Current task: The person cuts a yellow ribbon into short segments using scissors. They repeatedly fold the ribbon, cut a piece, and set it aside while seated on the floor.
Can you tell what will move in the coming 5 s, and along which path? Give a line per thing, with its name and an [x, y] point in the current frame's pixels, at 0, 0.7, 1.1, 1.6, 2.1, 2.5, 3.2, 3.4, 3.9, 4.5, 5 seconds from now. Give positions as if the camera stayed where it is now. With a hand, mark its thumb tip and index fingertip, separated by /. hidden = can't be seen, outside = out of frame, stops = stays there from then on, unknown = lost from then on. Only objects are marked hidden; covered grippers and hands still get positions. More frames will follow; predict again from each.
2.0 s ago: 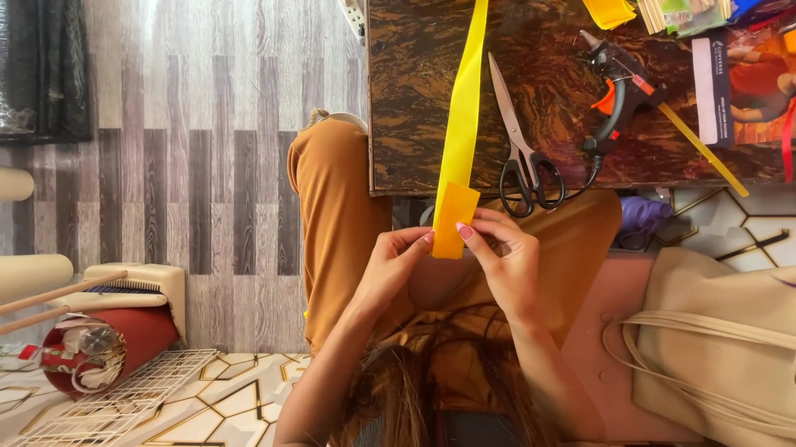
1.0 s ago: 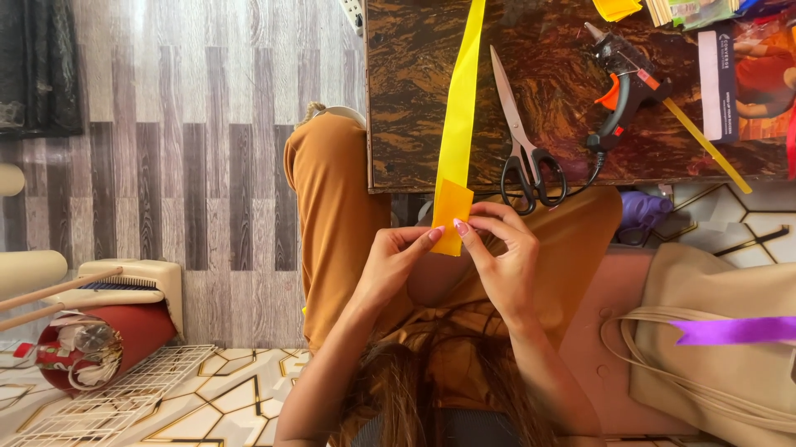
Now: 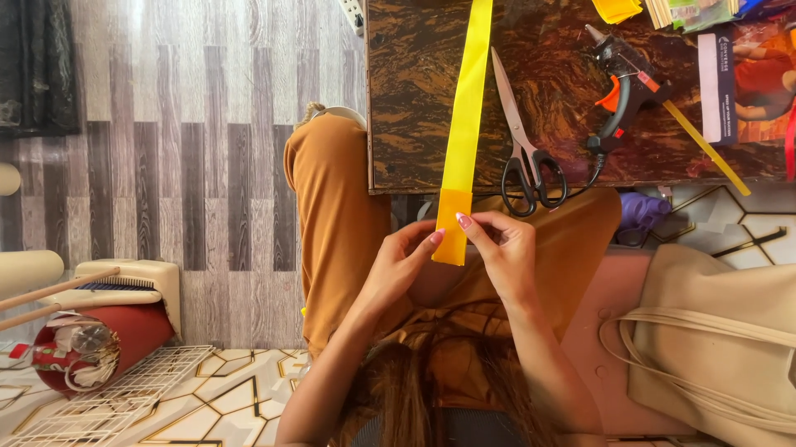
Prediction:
black-handled scissors: [522, 145] [522, 145] [524, 160] [533, 256] [520, 247] [496, 233] [493, 233] [493, 234] [486, 233] [482, 232] [474, 232]
long yellow ribbon on a spool: [466, 118] [461, 122] [449, 127] [445, 133] [444, 130] stops
short yellow ribbon piece: [453, 227] [441, 234] [420, 244] [412, 246] [412, 250] stops
left hand: [446, 232]/[451, 226] [443, 218]/[448, 219] [425, 223]/[430, 228] [422, 222]/[424, 245] [421, 223]/[425, 245] [420, 223]/[423, 246] [414, 224]/[424, 233] stops
right hand: [457, 216]/[456, 220] [522, 198]/[543, 188] [523, 211]/[550, 190] [540, 298]/[544, 288] [526, 274]/[554, 268] [501, 254]/[533, 251] [494, 253]/[526, 254] [494, 253]/[526, 256] [489, 254]/[524, 252] [485, 254]/[520, 252] [477, 252]/[510, 251]

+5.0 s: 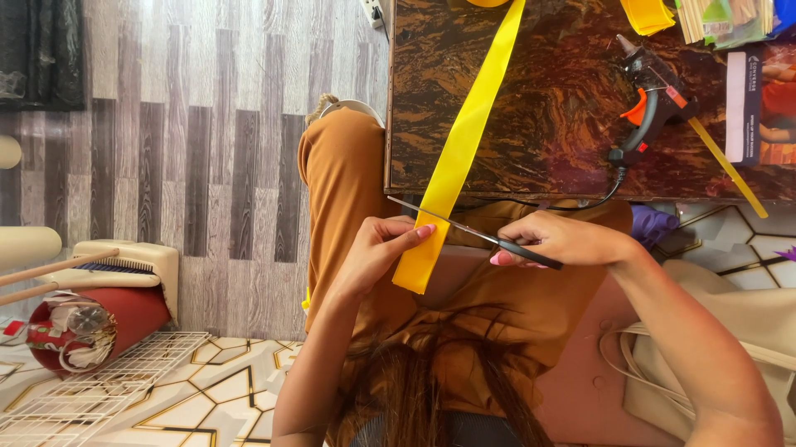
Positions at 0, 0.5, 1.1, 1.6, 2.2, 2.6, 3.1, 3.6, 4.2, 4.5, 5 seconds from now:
black-handled scissors: [489, 238] [526, 191] [555, 173] [564, 166] stops
long yellow ribbon on a spool: [466, 130] [499, 68] [499, 68] [499, 68] [499, 68] [499, 68] [499, 68] [501, 80] [481, 97] [485, 110] [499, 103]
short yellow ribbon piece: [419, 255] [420, 246] [427, 239] [463, 226] [525, 213] outside outside stops
short yellow ribbon piece: hidden hidden hidden hidden [469, 208] [443, 199] [453, 197] [529, 212] [525, 215] [480, 208] [468, 201]
left hand: [425, 230]/[435, 236] [426, 222]/[411, 254] [427, 218]/[433, 237] [463, 205]/[467, 227] [456, 187]/[479, 208] [440, 180]/[457, 204] [452, 178]/[438, 220] [488, 162]/[489, 141] [452, 177]/[440, 148] [455, 197]/[453, 178] [454, 209]/[463, 203]
right hand: [490, 259]/[524, 260] [535, 232]/[548, 231] [546, 209]/[576, 213] [513, 222]/[519, 203] [530, 205]/[532, 203] outside [664, 20]/[665, 8] [521, 216]/[524, 219] [518, 224]/[517, 216] [476, 217]/[475, 216] [463, 208]/[468, 212]

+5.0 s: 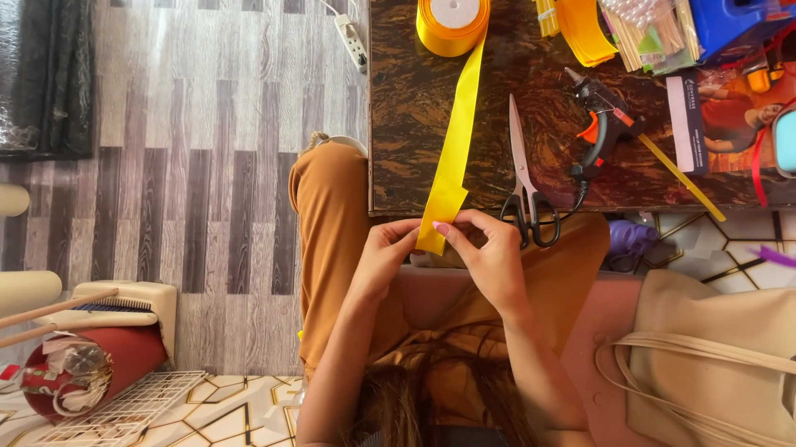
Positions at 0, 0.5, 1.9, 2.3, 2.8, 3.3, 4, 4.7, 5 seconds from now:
black-handled scissors: [524, 184] [524, 184] [524, 184] [524, 184] [524, 184] [526, 186] [517, 242] [500, 241] [486, 235]
long yellow ribbon on a spool: [459, 130] [457, 130] [456, 138] [457, 138] [458, 138] [447, 151] [438, 157] stops
short yellow ribbon piece: [440, 219] [442, 216] [440, 220] [440, 219] [441, 222] [427, 229] [407, 237] [401, 241] [400, 241]
left hand: [430, 227]/[438, 222] [432, 229]/[438, 224] [432, 234]/[437, 225] [432, 234]/[437, 225] [439, 223]/[442, 227] [424, 227]/[425, 232] [401, 236]/[404, 243] [396, 239]/[397, 246] [395, 238]/[396, 245]
right hand: [435, 224]/[439, 228] [442, 224]/[448, 221] [443, 216]/[463, 187] [445, 217]/[466, 185] [452, 219]/[472, 190] [525, 235]/[544, 213] [539, 278]/[539, 255] [502, 260]/[525, 272] [488, 253]/[514, 265]

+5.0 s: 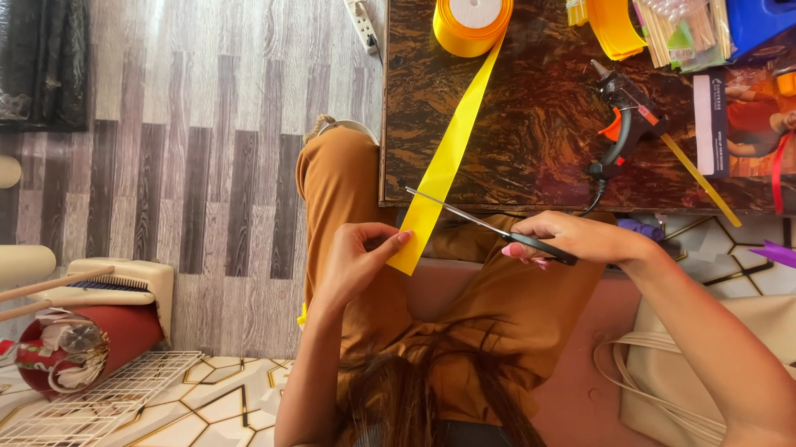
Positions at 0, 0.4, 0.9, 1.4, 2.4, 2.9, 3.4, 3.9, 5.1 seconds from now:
black-handled scissors: [501, 233] [498, 233] [499, 233] [494, 233] [483, 229] [481, 232] [476, 230] [469, 224] [541, 168]
long yellow ribbon on a spool: [450, 149] [449, 150] [449, 150] [450, 151] [447, 150] [440, 150] [450, 146] [456, 146] [472, 124]
short yellow ribbon piece: [413, 236] [413, 237] [413, 236] [412, 236] [410, 237] [410, 238] [411, 239] [410, 240] [474, 231]
left hand: [409, 234]/[408, 240] [409, 234]/[408, 240] [408, 233]/[407, 240] [407, 234]/[407, 241] [406, 233]/[406, 241] [406, 234]/[406, 241] [407, 238]/[406, 245] [406, 239]/[405, 244] [466, 234]/[467, 238]
right hand: [504, 253]/[528, 265] [502, 253]/[526, 264] [504, 254]/[527, 263] [497, 256]/[520, 265] [486, 252]/[509, 260] [484, 253]/[508, 261] [477, 252]/[502, 262] [469, 247]/[494, 258] [477, 222]/[481, 224]

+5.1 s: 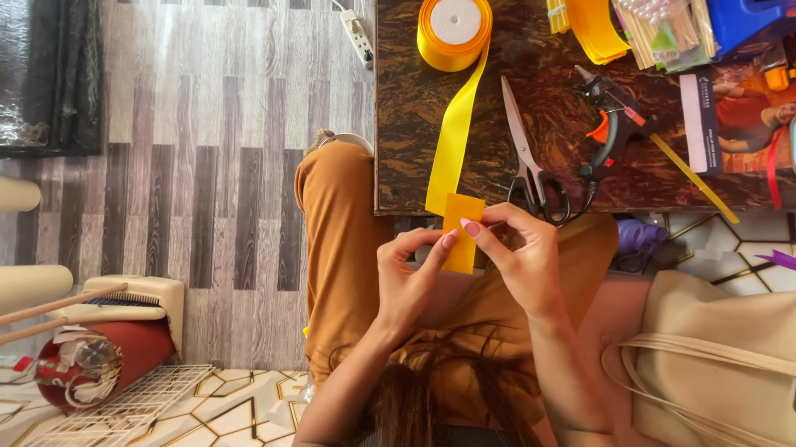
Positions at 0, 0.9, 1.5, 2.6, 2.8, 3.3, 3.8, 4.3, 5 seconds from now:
long yellow ribbon on a spool: [454, 130] [451, 152] [476, 140] [488, 149] [494, 152] [493, 149] [493, 163] stops
short yellow ribbon piece: [461, 233] [461, 234] [471, 233] [486, 275] [486, 251] [470, 235] [460, 255] stops
left hand: [454, 237]/[455, 240] [431, 245]/[436, 259] [451, 121]/[451, 69] [412, 3]/outside [440, 181]/[449, 176] [459, 247]/[471, 242] [451, 257]/[458, 251] stops
right hand: [465, 225]/[468, 227] [468, 226]/[470, 234] [481, 228]/[482, 221] [496, 266]/[500, 270] [490, 243]/[496, 252] [469, 226]/[477, 235] [463, 246]/[467, 250] [463, 250]/[468, 254] [463, 252]/[468, 256]

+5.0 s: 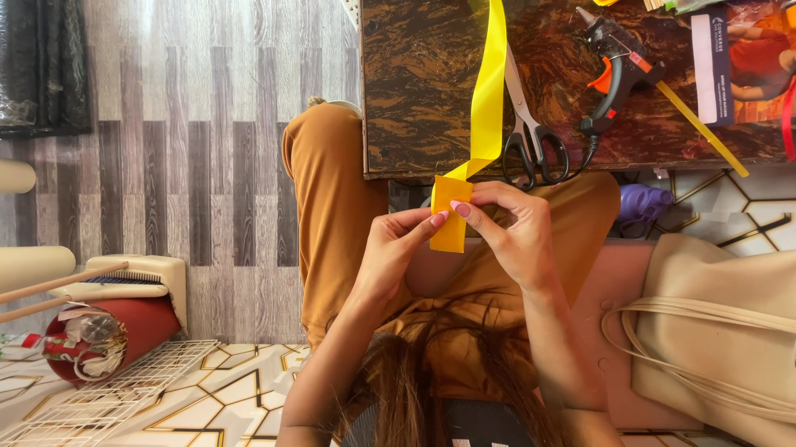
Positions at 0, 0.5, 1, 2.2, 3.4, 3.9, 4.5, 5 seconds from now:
black-handled scissors: [524, 122] [524, 122] [524, 122] [524, 122] [524, 122] [524, 122] [525, 128] [526, 208]
long yellow ribbon on a spool: [486, 112] [492, 113] [489, 114] [458, 159] [449, 158] [448, 154] [440, 162] [439, 169]
short yellow ribbon piece: [450, 215] [451, 217] [440, 242] [451, 261] [449, 262] [448, 261] [430, 264] [433, 262]
left hand: [444, 216]/[451, 208] [445, 217]/[452, 210] [439, 243]/[444, 239] [448, 261]/[456, 262] [445, 263]/[454, 263] [448, 245]/[456, 248] [432, 247]/[440, 251] [434, 245]/[443, 250]
right hand: [455, 207]/[461, 211] [455, 207]/[460, 211] [480, 222]/[469, 221] [448, 226]/[449, 235] [443, 233]/[450, 240] [444, 233]/[452, 239] [526, 182]/[551, 153] [510, 255]/[518, 230]

